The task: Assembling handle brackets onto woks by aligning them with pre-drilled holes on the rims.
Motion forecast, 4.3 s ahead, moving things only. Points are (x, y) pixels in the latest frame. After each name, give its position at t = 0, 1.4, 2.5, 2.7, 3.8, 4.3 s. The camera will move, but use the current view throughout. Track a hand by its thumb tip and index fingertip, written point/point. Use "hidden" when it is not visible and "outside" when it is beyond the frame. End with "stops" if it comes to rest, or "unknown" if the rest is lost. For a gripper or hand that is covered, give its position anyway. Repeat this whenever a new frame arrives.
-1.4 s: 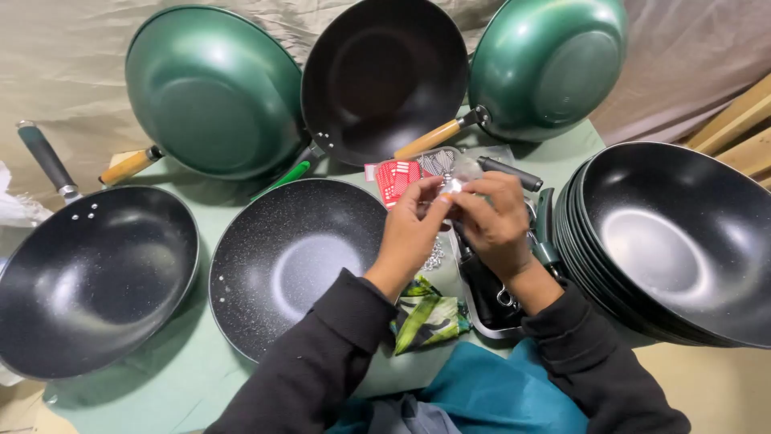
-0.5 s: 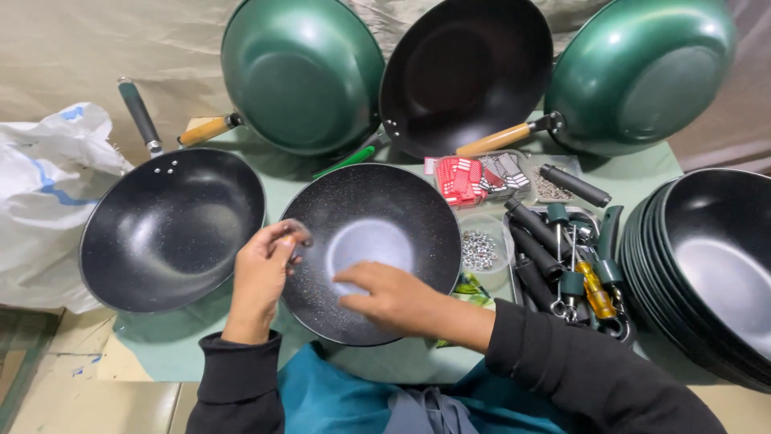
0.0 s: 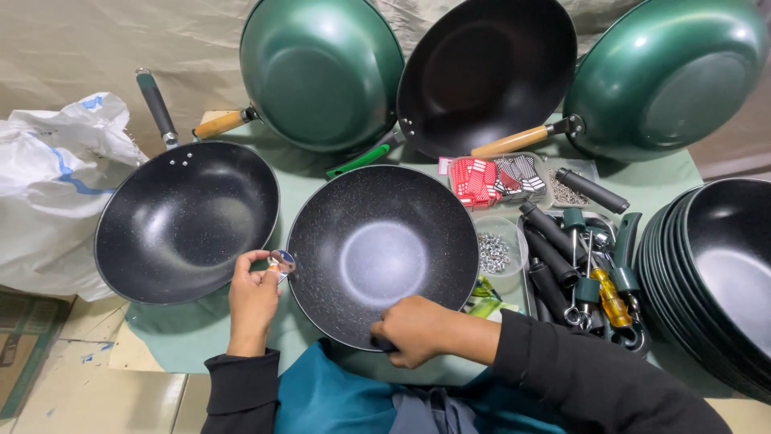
shiny metal handle bracket: (281, 263) (275, 279) (269, 276) stops
left hand: (271, 272)/(270, 258) (282, 284)/(282, 270) (286, 273)/(276, 269) (288, 273)/(279, 266) (297, 277)/(283, 275) (303, 273)/(287, 271)
right hand: (393, 355)/(388, 335) (406, 362)/(397, 345) (404, 361)/(396, 344) (403, 362)/(392, 345) (493, 204)/(488, 200) (494, 235)/(487, 236)

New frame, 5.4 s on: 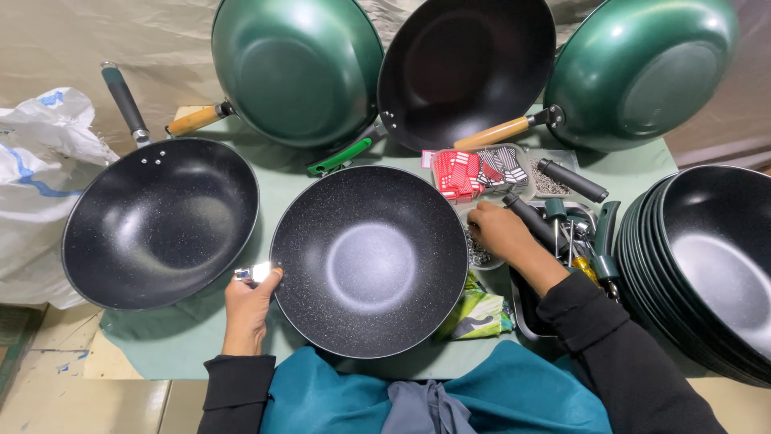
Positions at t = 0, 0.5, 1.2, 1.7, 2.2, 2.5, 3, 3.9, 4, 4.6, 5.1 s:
small silver screw: hidden hidden (405, 221) hidden hidden hidden (286, 250) (283, 263) (282, 263) (280, 264) hidden
left hand: (286, 272)/(270, 270) (287, 271)/(271, 269) (269, 262)/(267, 263) stops
right hand: (473, 228)/(472, 226) (474, 232)/(470, 230) (410, 221)/(409, 218) (285, 251)/(287, 252) (271, 256)/(272, 258) (272, 257)/(269, 258) (289, 251)/(286, 249) (286, 262)/(283, 257) (286, 261)/(282, 258) (283, 263)/(282, 260) (279, 262)/(275, 249)

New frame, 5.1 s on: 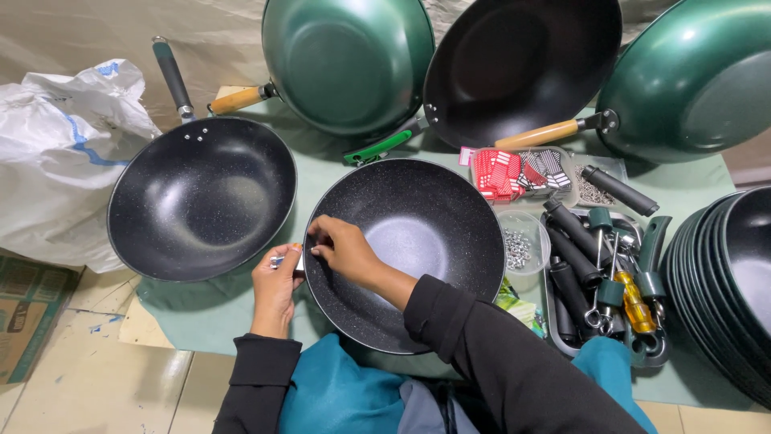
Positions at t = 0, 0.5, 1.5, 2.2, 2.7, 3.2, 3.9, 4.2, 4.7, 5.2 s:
left hand: (302, 247)/(297, 246) (294, 247)/(292, 246) (280, 249)/(281, 252) (277, 253)/(279, 252) (278, 257)/(279, 258) (283, 266)/(284, 266) (306, 265)/(305, 259) (312, 259)/(310, 253) (317, 252)/(311, 245) (308, 251)/(303, 246)
right hand: (313, 249)/(310, 235) (314, 249)/(300, 238) (315, 247)/(300, 237) (293, 282)/(291, 259) (291, 262)/(291, 267) (290, 263)/(293, 268) (295, 262)/(296, 267) (304, 227)/(298, 224) (314, 248)/(314, 244) (315, 249)/(315, 247)

